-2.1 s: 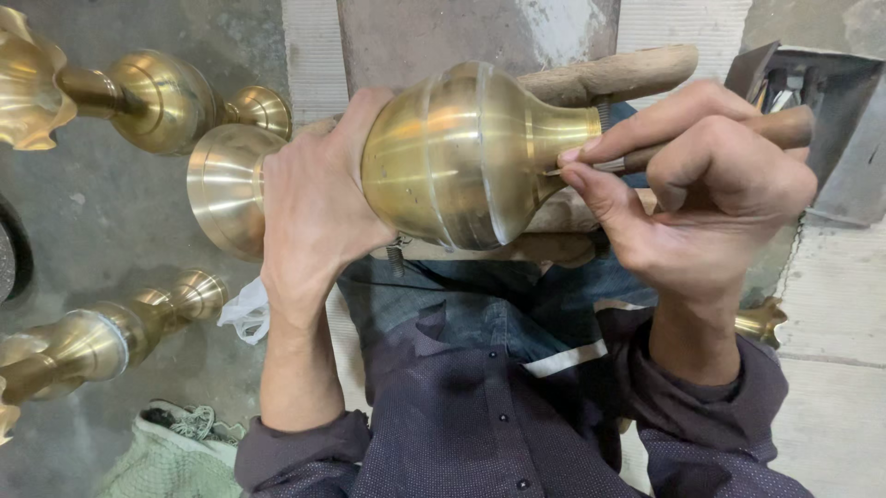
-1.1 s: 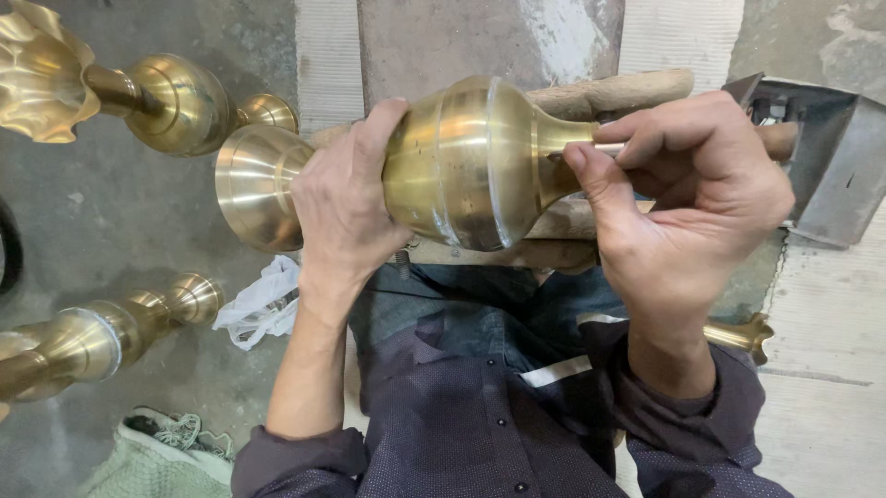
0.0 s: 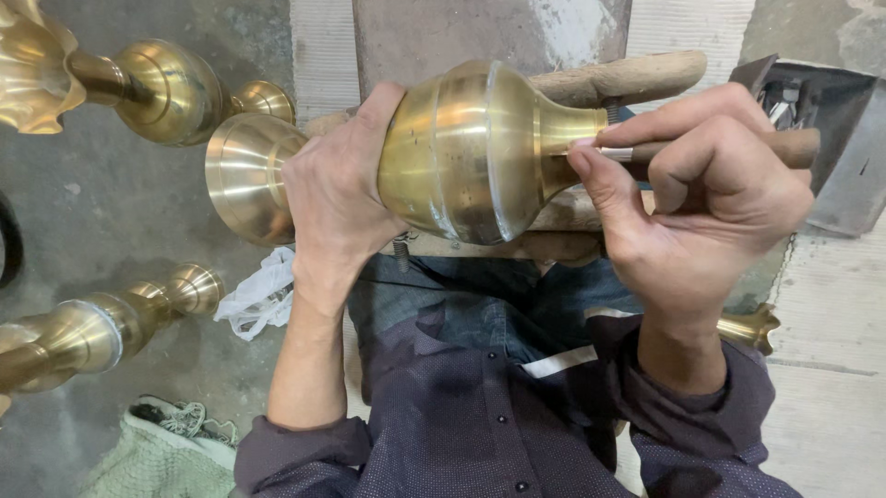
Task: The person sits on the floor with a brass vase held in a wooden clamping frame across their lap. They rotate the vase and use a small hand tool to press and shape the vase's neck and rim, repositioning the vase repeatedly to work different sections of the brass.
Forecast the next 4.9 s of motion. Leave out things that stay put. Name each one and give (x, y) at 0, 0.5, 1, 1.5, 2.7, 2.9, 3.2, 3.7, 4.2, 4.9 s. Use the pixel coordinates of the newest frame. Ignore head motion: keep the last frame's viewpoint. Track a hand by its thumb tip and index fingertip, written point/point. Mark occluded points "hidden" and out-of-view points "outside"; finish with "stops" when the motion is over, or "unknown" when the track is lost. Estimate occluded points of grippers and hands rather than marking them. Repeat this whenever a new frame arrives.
wooden-handled metal hand tool: (682, 151) (683, 151) (683, 149) (688, 140) (680, 135) (676, 135) (677, 144) (676, 150) (674, 152) (664, 147)
left hand: (443, 159)/(401, 87) (439, 168)/(404, 89) (414, 182)/(408, 82) (419, 180)/(409, 82) (423, 168)/(398, 86) (431, 150)/(393, 95) (443, 143)/(398, 97) (434, 146)/(394, 98) (441, 159)/(391, 91) (430, 170)/(389, 94)
right hand: (588, 156)/(651, 202) (583, 161)/(652, 211) (585, 155)/(657, 207) (586, 152)/(661, 199) (582, 133)/(622, 128) (583, 122)/(612, 131) (577, 127)/(611, 155) (584, 147)/(613, 167) (578, 152)/(608, 169) (565, 144)/(599, 171)

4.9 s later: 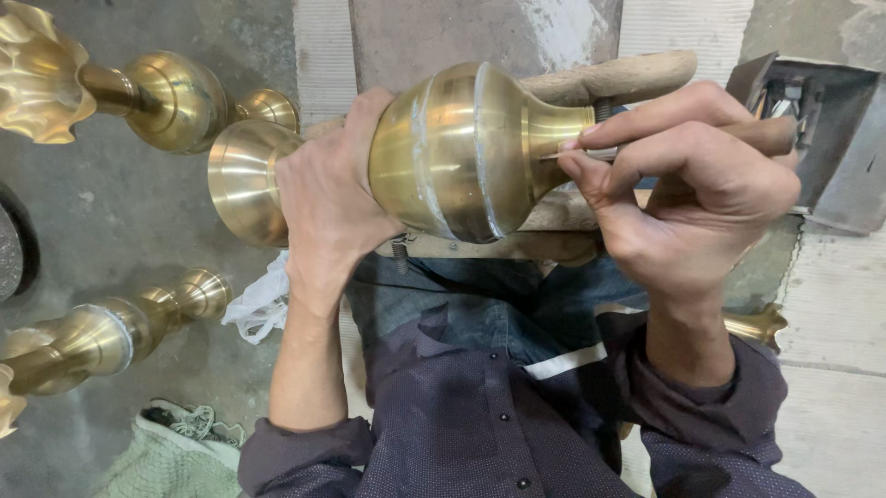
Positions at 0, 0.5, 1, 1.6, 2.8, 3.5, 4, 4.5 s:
brass vase with threaded neck: (411, 159) (408, 158) (405, 159) (401, 156) (405, 133) (408, 142) (510, 179) (503, 171)
wooden-handled metal hand tool: (669, 147) (672, 143) (669, 143) (662, 134) (714, 188) (658, 234) stops
left hand: (435, 174)/(393, 100) (433, 181)/(395, 99) (414, 191)/(394, 102) (405, 186)/(395, 104) (399, 160)/(386, 98) (442, 181)/(398, 125) (547, 242)/(516, 164) (536, 231)/(494, 158)
right hand: (568, 145)/(603, 172) (570, 135)/(604, 170) (568, 146)/(598, 170) (563, 149)/(597, 176) (632, 193)/(675, 215) (616, 245)/(639, 252) (619, 251)/(634, 249) (619, 247)/(635, 246)

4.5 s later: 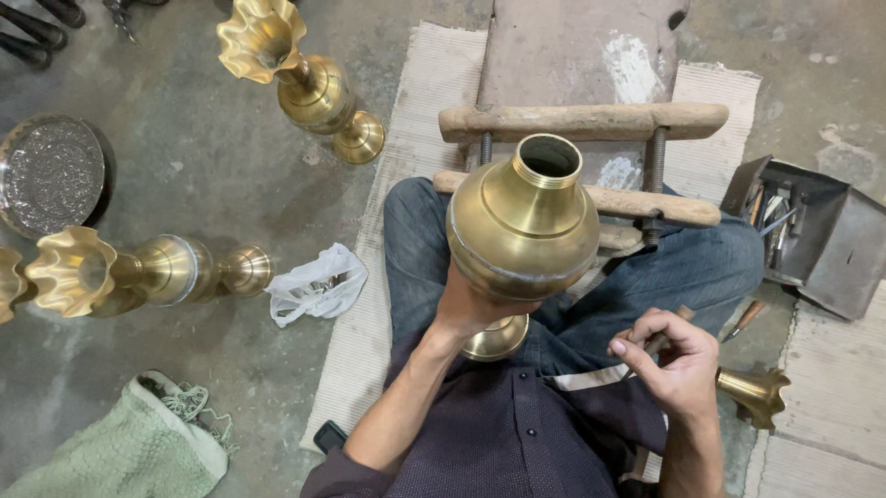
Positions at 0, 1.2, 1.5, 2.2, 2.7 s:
brass vase with threaded neck: (518, 245) (546, 292) (544, 285) (501, 233) (490, 167)
wooden-handled metal hand tool: (656, 333) (646, 214) (656, 209) (746, 273) (718, 254)
left hand: (540, 305)/(512, 232) (545, 359)/(558, 273) (541, 352)/(543, 257) (487, 268)/(486, 188) (483, 174)/(485, 115)
right hand: (615, 339)/(630, 341) (592, 269)/(600, 211) (616, 216)/(607, 197) (711, 249)/(745, 207) (671, 250)/(705, 220)

